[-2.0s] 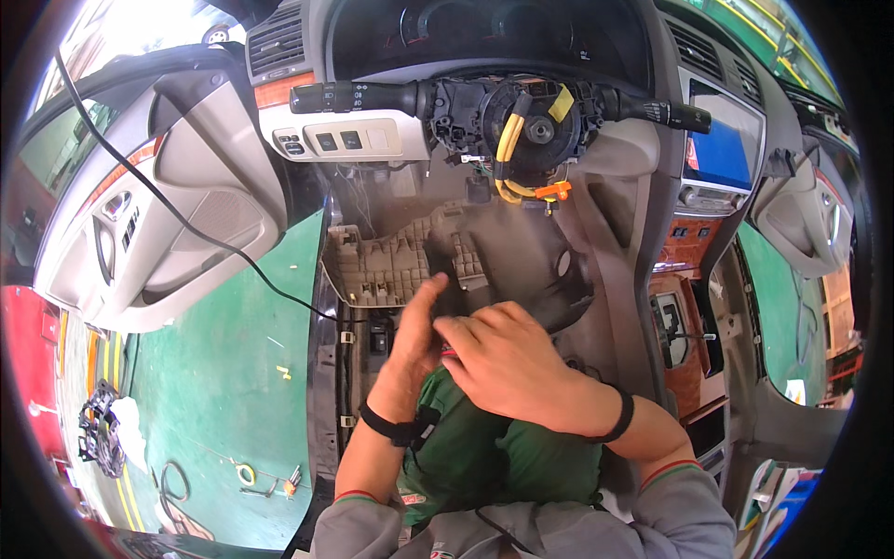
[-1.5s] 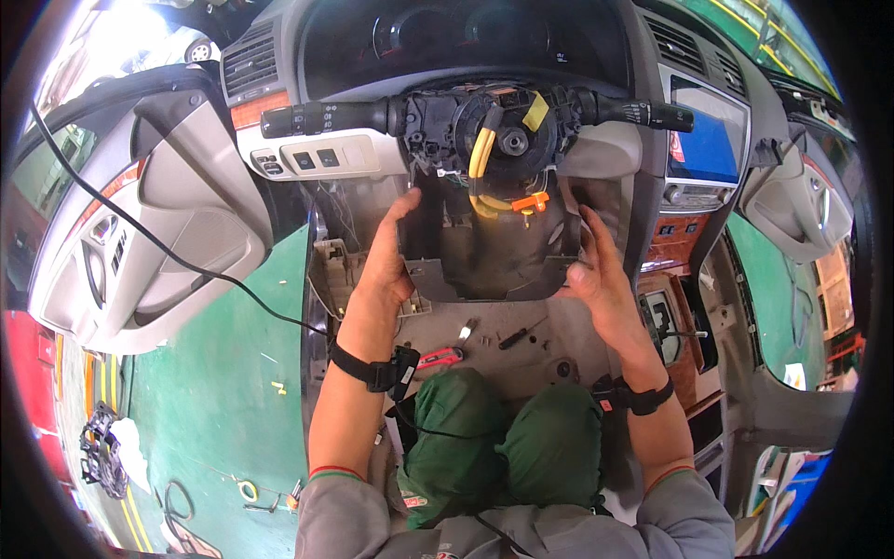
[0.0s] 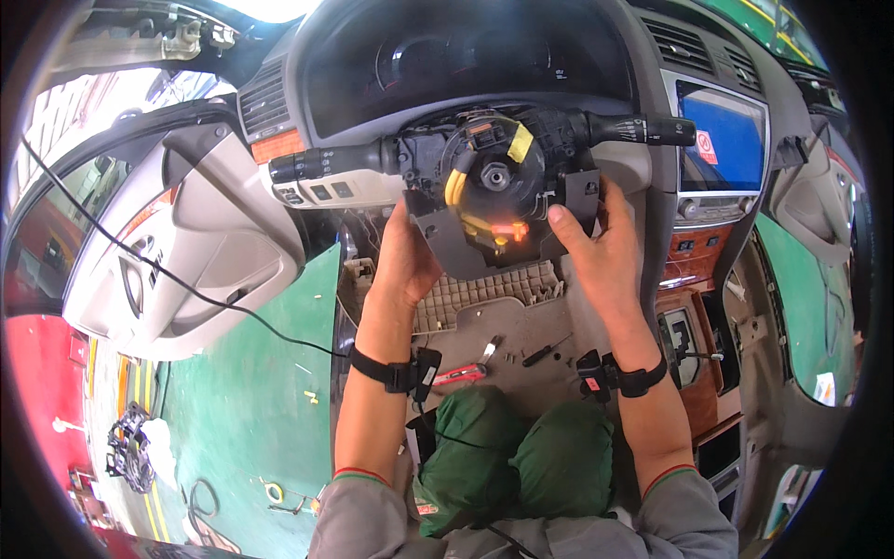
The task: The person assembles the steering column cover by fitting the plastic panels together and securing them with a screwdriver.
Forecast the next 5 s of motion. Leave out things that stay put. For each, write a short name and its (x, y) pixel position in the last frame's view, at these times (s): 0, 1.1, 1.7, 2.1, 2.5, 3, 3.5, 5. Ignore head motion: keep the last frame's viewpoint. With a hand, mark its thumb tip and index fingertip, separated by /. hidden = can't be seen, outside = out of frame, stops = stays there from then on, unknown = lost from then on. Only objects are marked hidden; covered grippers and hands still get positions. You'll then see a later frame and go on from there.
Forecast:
dark grey lower steering column cover: (503, 231) (517, 228) (504, 218) (509, 208) (510, 195) (507, 189) (513, 164) (443, 172)
yellow wire harness with orange connector: (465, 217) (483, 243) (474, 239) stops
left hand: (411, 186)/(450, 186) (461, 228)/(464, 207) (479, 256)/(415, 206) (474, 244)/(426, 204) (468, 227)/(436, 192) (459, 232)/(442, 205) (454, 175)/(481, 160) (373, 217)/(395, 209)
right hand: (551, 213)/(584, 179) (553, 229)/(549, 204) (559, 222)/(559, 195) (575, 217)/(576, 194) (570, 203)/(571, 181) (588, 190)/(572, 174) (588, 179)/(577, 161) (467, 243)/(555, 187)

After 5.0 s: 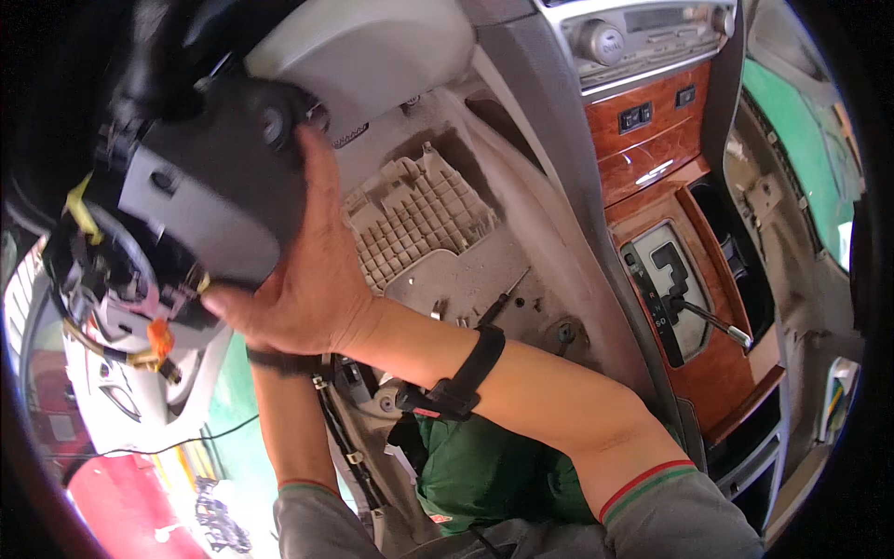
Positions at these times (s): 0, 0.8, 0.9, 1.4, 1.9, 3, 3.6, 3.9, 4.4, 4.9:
dark grey lower steering column cover: (223, 182) (178, 181) (173, 186) (160, 189) (156, 199) (257, 170) (230, 179) (224, 178) (221, 183) (222, 196)
left hand: (217, 254)/(244, 226) (179, 328)/(161, 263) (178, 329)/(159, 272) (177, 324)/(155, 267) (167, 327)/(138, 267) (241, 287)/(136, 279) (219, 290)/(137, 286) (215, 288)/(136, 281) (231, 277)/(133, 267) (236, 281)/(139, 271)
right hand: (214, 298)/(321, 126) (298, 236)/(291, 158) (316, 252)/(297, 203) (233, 191)/(207, 158) (253, 212)/(234, 173) (269, 187)/(270, 167) (274, 182)/(285, 156) (274, 195)/(266, 176) (284, 127)/(234, 174) (290, 93)/(235, 154)

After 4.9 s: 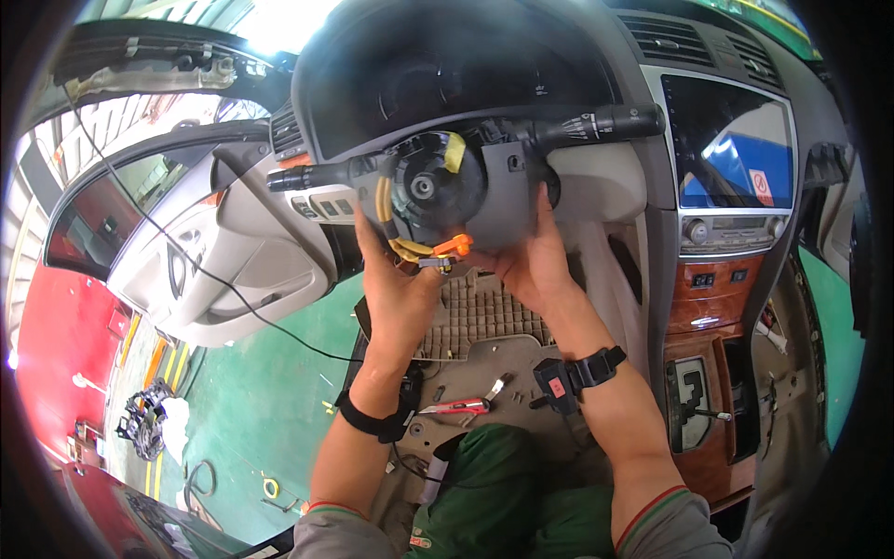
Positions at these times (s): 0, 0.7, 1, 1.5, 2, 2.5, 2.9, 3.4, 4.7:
dark grey lower steering column cover: (468, 207) (471, 207) (478, 202) (474, 206) (472, 202) (480, 190) (485, 184) (467, 180) (466, 204)
left hand: (435, 261)/(364, 201) (470, 251)/(382, 200) (474, 253)/(379, 202) (459, 250)/(377, 197) (445, 244)/(391, 195) (445, 244)/(392, 196) (432, 237)/(386, 196) (412, 236)/(383, 202) (446, 269)/(387, 228)
right hand: (546, 183)/(481, 188) (529, 202)/(508, 200) (551, 192)/(522, 194) (528, 200)/(512, 197) (504, 197)/(488, 192) (488, 204)/(483, 190) (465, 202)/(473, 190) (453, 202)/(477, 192) (504, 200)/(489, 198)

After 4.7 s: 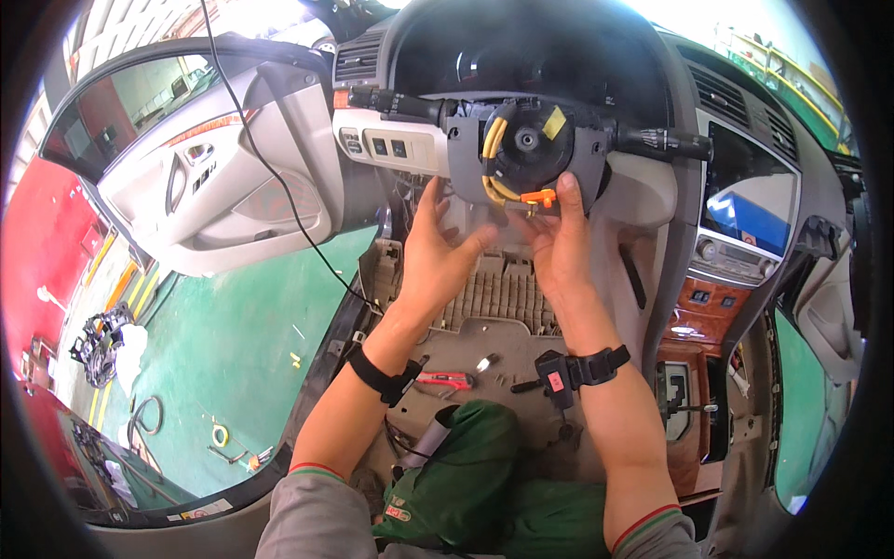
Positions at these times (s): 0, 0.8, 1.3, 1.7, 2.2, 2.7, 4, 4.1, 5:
dark grey lower steering column cover: (524, 175) (558, 183) (558, 173) (567, 165) (564, 171) (563, 179) hidden hidden (532, 175)
small metal screw: hidden (554, 400) (554, 400) (554, 400) (554, 400) (554, 400) hidden hidden (528, 305)
left hand: (489, 229)/(436, 179) (379, 384)/(374, 366) (394, 395)/(397, 387) (416, 397)/(421, 393) (413, 395)/(421, 393) unknown
right hand: (566, 178)/(539, 177) (596, 161)/(561, 169) (592, 165)/(567, 170) (606, 174)/(573, 172) (599, 172)/(563, 166) (572, 163)/(552, 161) (577, 164)/(561, 164) (573, 164)/(556, 163) (555, 180)/(534, 178)

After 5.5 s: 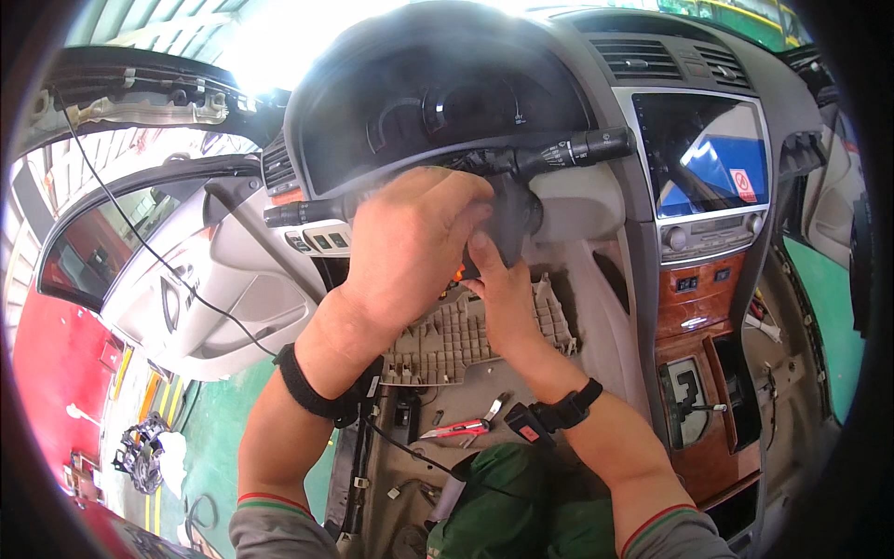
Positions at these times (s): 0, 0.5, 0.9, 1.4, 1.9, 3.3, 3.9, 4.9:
dark grey lower steering column cover: (503, 224) (456, 249) (479, 241) (506, 222) stops
small metal screw: (384, 304) (304, 236) (401, 225) hidden hidden hidden hidden hidden
left hand: (469, 206)/(473, 189) (300, 253)/(295, 239) (395, 254)/(388, 235) (488, 209)/(491, 199) (482, 203)/(482, 194) (480, 203)/(477, 196) (485, 204)/(487, 194) (483, 202)/(484, 193)
right hand: (472, 239)/(472, 228) (489, 236)/(476, 233) (492, 233)/(478, 227) (477, 230)/(467, 227) (469, 233)/(465, 225) (463, 233)/(467, 223) (463, 233)/(461, 224) (467, 227)/(462, 232)

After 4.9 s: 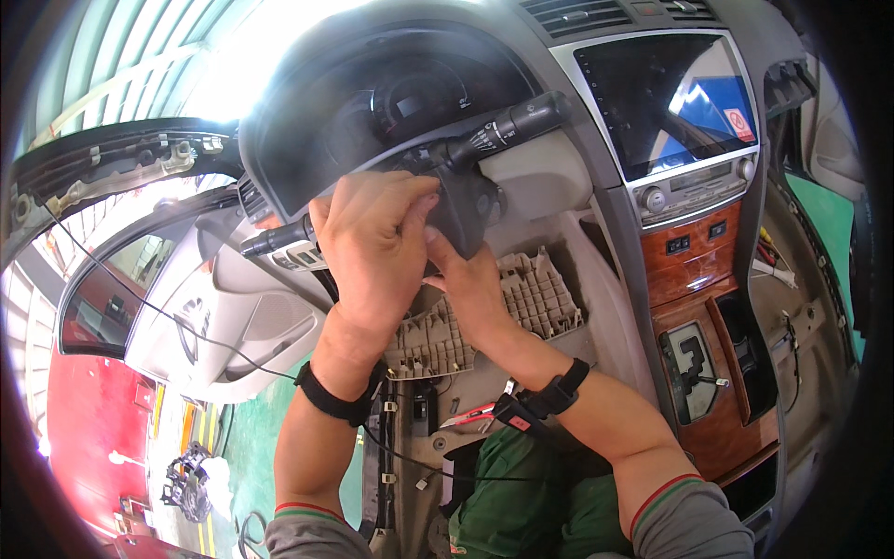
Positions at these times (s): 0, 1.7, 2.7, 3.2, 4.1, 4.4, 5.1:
dark grey lower steering column cover: (461, 210) hidden (415, 271) (410, 244) (438, 232) (435, 226) (429, 230)
left hand: (428, 202)/(425, 194) (466, 272)/(466, 254) (602, 393)/(598, 384) (569, 390)/(563, 385) (334, 252)/(332, 245) (340, 244)/(333, 238) (344, 238)/(335, 233)
right hand: (423, 227)/(428, 230) (424, 212)/(426, 203) (414, 217)/(419, 252) (435, 231)/(434, 242) (464, 211)/(448, 215) (464, 207)/(447, 218) (459, 211)/(440, 222)

